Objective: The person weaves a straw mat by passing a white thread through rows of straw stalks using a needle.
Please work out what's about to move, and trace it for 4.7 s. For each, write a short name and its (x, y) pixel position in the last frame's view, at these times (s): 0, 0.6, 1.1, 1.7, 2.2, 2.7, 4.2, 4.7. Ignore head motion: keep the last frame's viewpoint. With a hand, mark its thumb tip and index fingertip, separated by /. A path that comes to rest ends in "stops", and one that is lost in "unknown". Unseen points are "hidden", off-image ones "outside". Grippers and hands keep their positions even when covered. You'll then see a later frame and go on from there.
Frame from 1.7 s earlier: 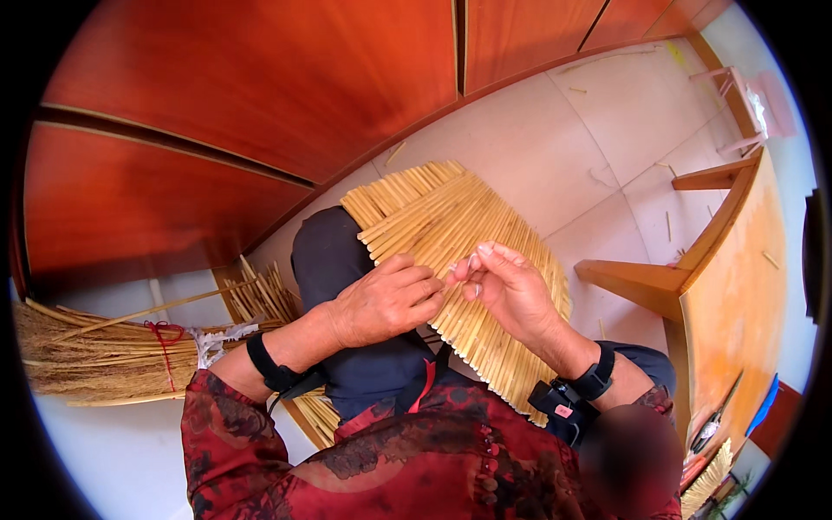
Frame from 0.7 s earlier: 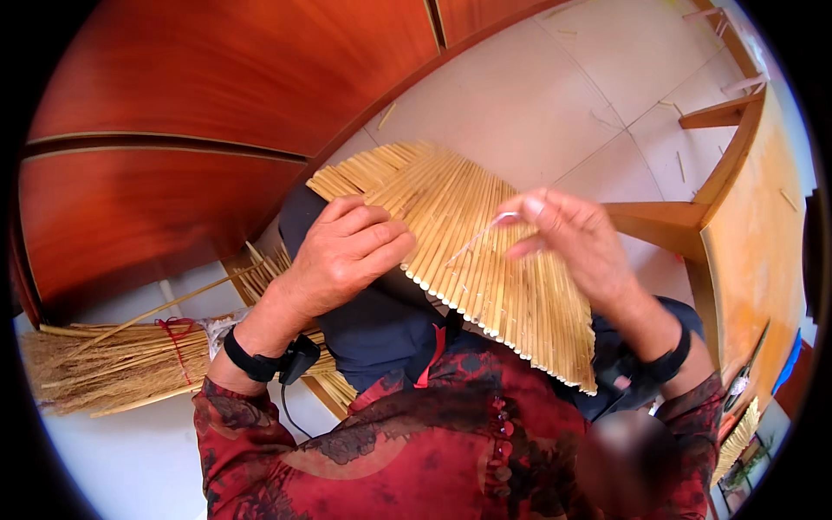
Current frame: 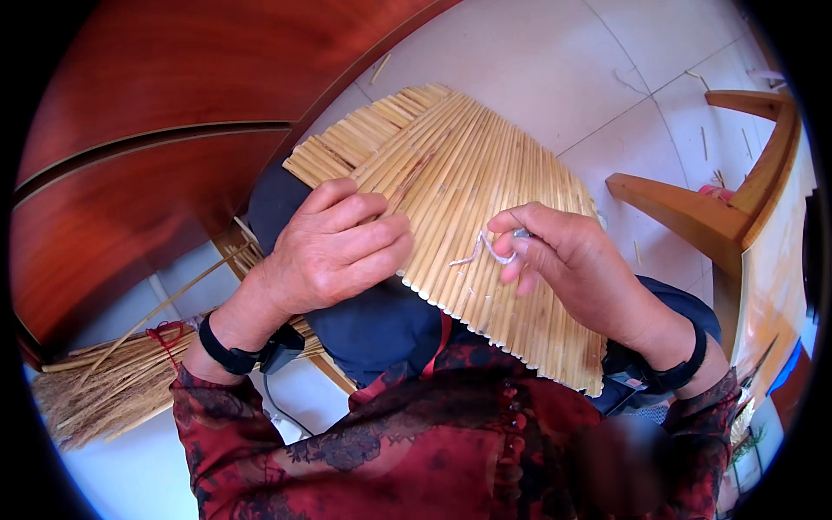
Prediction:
woven straw mat: (455, 208) (452, 210) (452, 208) (450, 208) (448, 208) (446, 199) (478, 223) (481, 229)
needle with white thread: (484, 244) (466, 266) (466, 266) (466, 266) (464, 265) (478, 254) hidden hidden
right hand: (509, 246)/(495, 243) (496, 274)/(475, 262) (489, 273)/(477, 268) (492, 269)/(475, 264) (488, 269)/(473, 263) (523, 266)/(508, 264) (595, 170)/(560, 160) (593, 173)/(559, 163)

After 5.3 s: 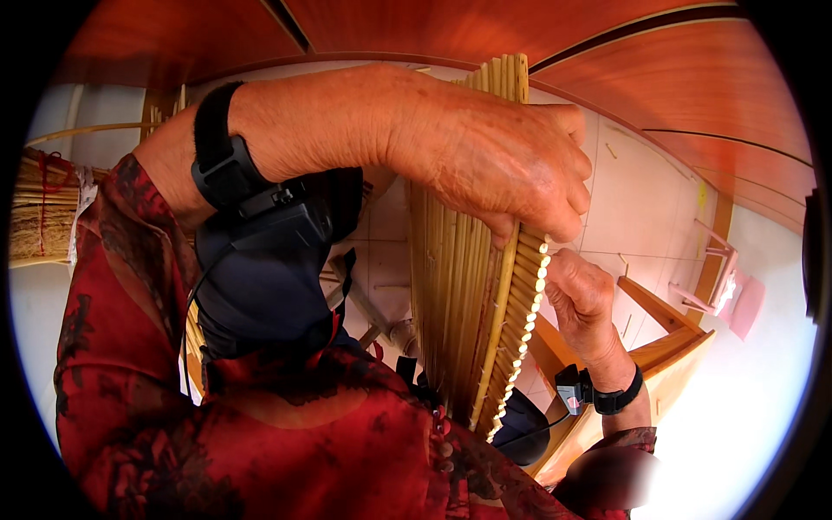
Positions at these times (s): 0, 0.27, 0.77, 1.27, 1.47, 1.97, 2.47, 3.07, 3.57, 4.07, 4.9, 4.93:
woven straw mat: (471, 273) (470, 275) (464, 278) (457, 274) (462, 274) (454, 271) (480, 266) (475, 265) (470, 264) (468, 262) (531, 250) (529, 249)
left hand: (500, 246)/(524, 225) (499, 244)/(526, 229) (506, 242)/(530, 227) (495, 240)/(520, 219) (497, 248)/(527, 225) (494, 242)/(521, 221) (488, 236)/(515, 221) (485, 242)/(512, 223) (483, 245)/(520, 231) (480, 244)/(511, 227) (577, 202)/(605, 187) (581, 198)/(609, 183)
right hand: (539, 280)/(528, 260) (533, 279)/(522, 262) (538, 277)/(536, 266) (530, 269)/(527, 265) (534, 275)/(529, 271) (523, 270)/(527, 231) (516, 264)/(520, 221) (516, 264)/(518, 219) (514, 264)/(517, 217) (511, 255)/(511, 215) (590, 279)/(597, 278) (594, 275)/(602, 275)

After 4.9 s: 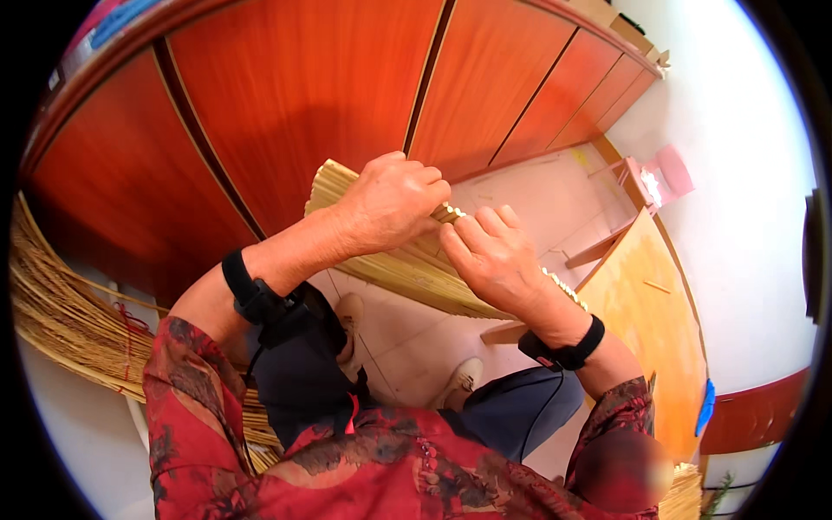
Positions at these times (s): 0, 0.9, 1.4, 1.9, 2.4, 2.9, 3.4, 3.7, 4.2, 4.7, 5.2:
woven straw mat: (419, 263) (436, 232) (450, 265) (443, 298) (440, 277) (449, 280) (445, 282) (446, 282) (452, 287) (434, 291) (440, 293)
needle with white thread: hidden (552, 145) (553, 314) (466, 315) (417, 268) (399, 284) (406, 285) (429, 278) (418, 293) (476, 329) (522, 319)
left hand: (428, 223)/(427, 203) (423, 160)/(394, 140) (415, 225)/(386, 216) (423, 271)/(400, 259) (399, 272)/(389, 255) (398, 286)/(400, 272) (393, 287)/(392, 268) (399, 287)/(396, 269) (406, 287)/(397, 279) (385, 302)/(379, 271) (391, 311)/(391, 294)
right hand: (459, 247)/(460, 242) (575, 162)/(569, 168) (626, 305)/(613, 310) (460, 350)/(468, 354) (414, 281)/(417, 283) (397, 293)/(407, 289) (411, 284)/(401, 292) (437, 277)/(421, 285) (422, 290)/(411, 308) (501, 349)/(496, 357) (578, 338)/(575, 341)

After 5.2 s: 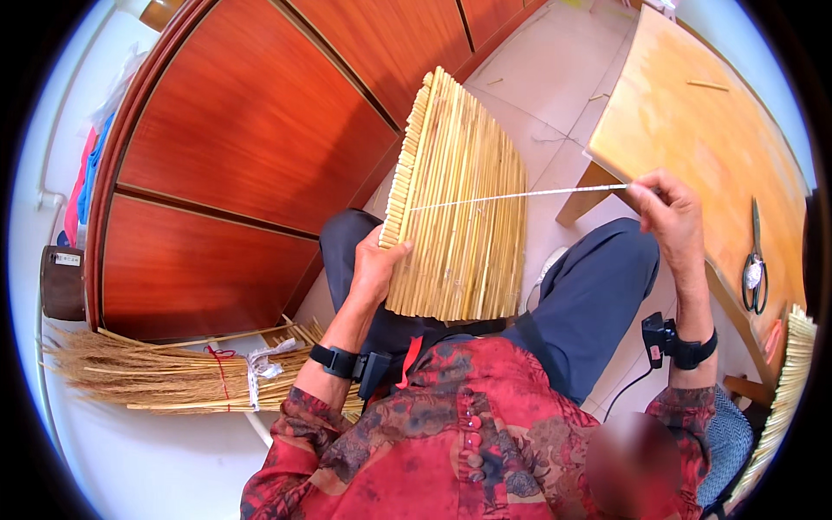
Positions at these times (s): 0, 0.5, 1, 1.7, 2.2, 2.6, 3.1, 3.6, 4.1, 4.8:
woven straw mat: (458, 201) (457, 195) (461, 195) (453, 192) (453, 191) (453, 190) (456, 189) (485, 218) (485, 225) (491, 217)
needle with white thread: (546, 192) (493, 144) (421, 211) (418, 210) (417, 210) (416, 209) (438, 218) hidden hidden hidden
left hand: (411, 244)/(409, 227) (410, 246)/(410, 226) (409, 242)/(408, 226) (411, 242)/(407, 227) (410, 243)/(407, 226) (410, 243)/(406, 224) (430, 254)/(424, 234) (468, 311)/(471, 269) (474, 314)/(481, 269) (464, 306)/(472, 256)
right hand: (632, 190)/(630, 196) (526, 129)/(522, 130) (428, 221)/(428, 216) (429, 214)/(423, 211) (429, 215)/(422, 213) (431, 212)/(422, 212) (451, 220)/(446, 218) (518, 285)/(513, 282) (524, 285)/(520, 278) (519, 292)/(509, 278)

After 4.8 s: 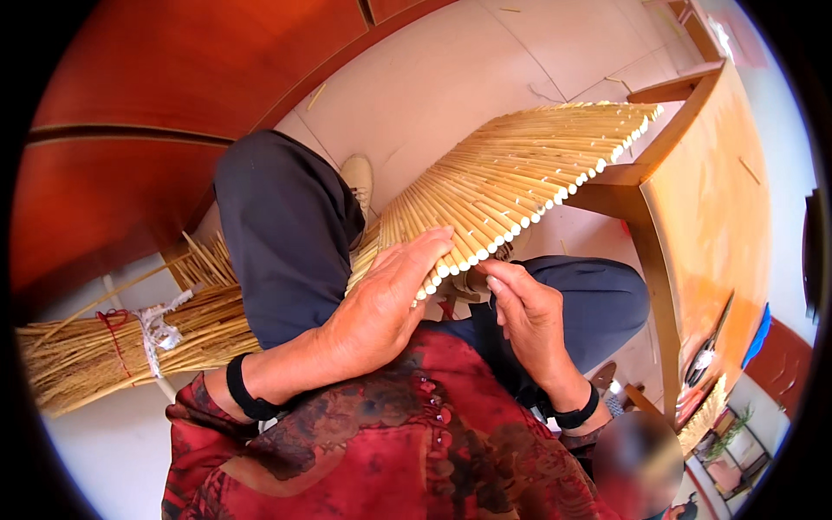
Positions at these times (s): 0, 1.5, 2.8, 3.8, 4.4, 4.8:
woven straw mat: (487, 188) (477, 187) (485, 187) (484, 204) (472, 209) (478, 198)
left hand: (418, 295)/(449, 240) (419, 298)/(452, 243) (426, 298)/(459, 241) (438, 314)/(471, 254) (450, 308)/(476, 255) (447, 300)/(484, 250)
right hand: (488, 289)/(481, 268) (483, 279)/(479, 269) (493, 277)/(485, 274) (507, 280)/(496, 277) (517, 280)/(508, 279) (511, 276)/(500, 276)

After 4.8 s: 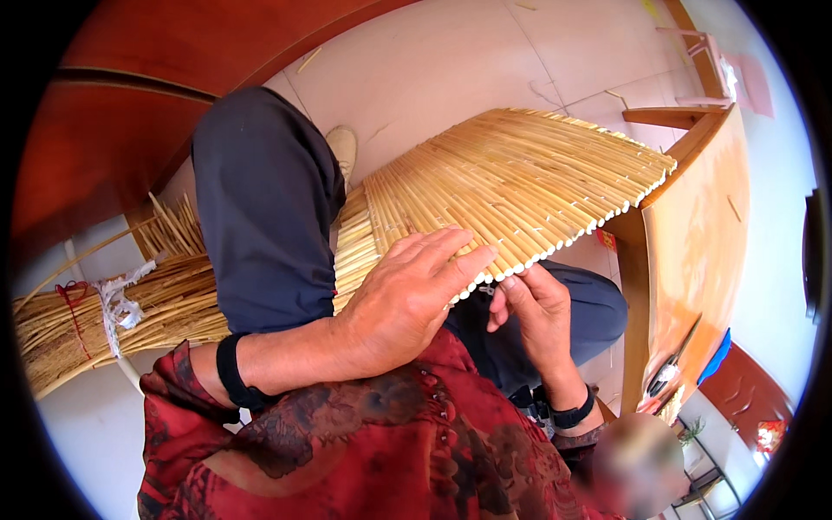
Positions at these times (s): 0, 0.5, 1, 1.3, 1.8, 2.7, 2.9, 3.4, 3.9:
woven straw mat: (487, 195) (500, 185) (498, 178) (497, 172) (524, 189) (281, 306) (274, 292) (271, 260) (271, 260)
needle with white thread: hidden hidden (494, 283) (491, 266) (485, 209) (309, 351) (308, 353) (291, 335) (305, 336)
left hand: (439, 295)/(488, 250) (424, 284)/(479, 238) (424, 279)/(473, 232) (427, 261)/(477, 222) (404, 209)/(493, 148) (238, 375)/(255, 370) (241, 374)/(256, 366) (254, 357)/(282, 348) (260, 359)/(284, 348)
right hand: (504, 276)/(493, 275) (493, 264)/(479, 266) (490, 243)/(477, 242) (499, 230)/(476, 224) (610, 238)/(647, 213) (366, 385)/(360, 369) (339, 373)/(332, 358) (303, 339)/(307, 330) (327, 342)/(327, 334)

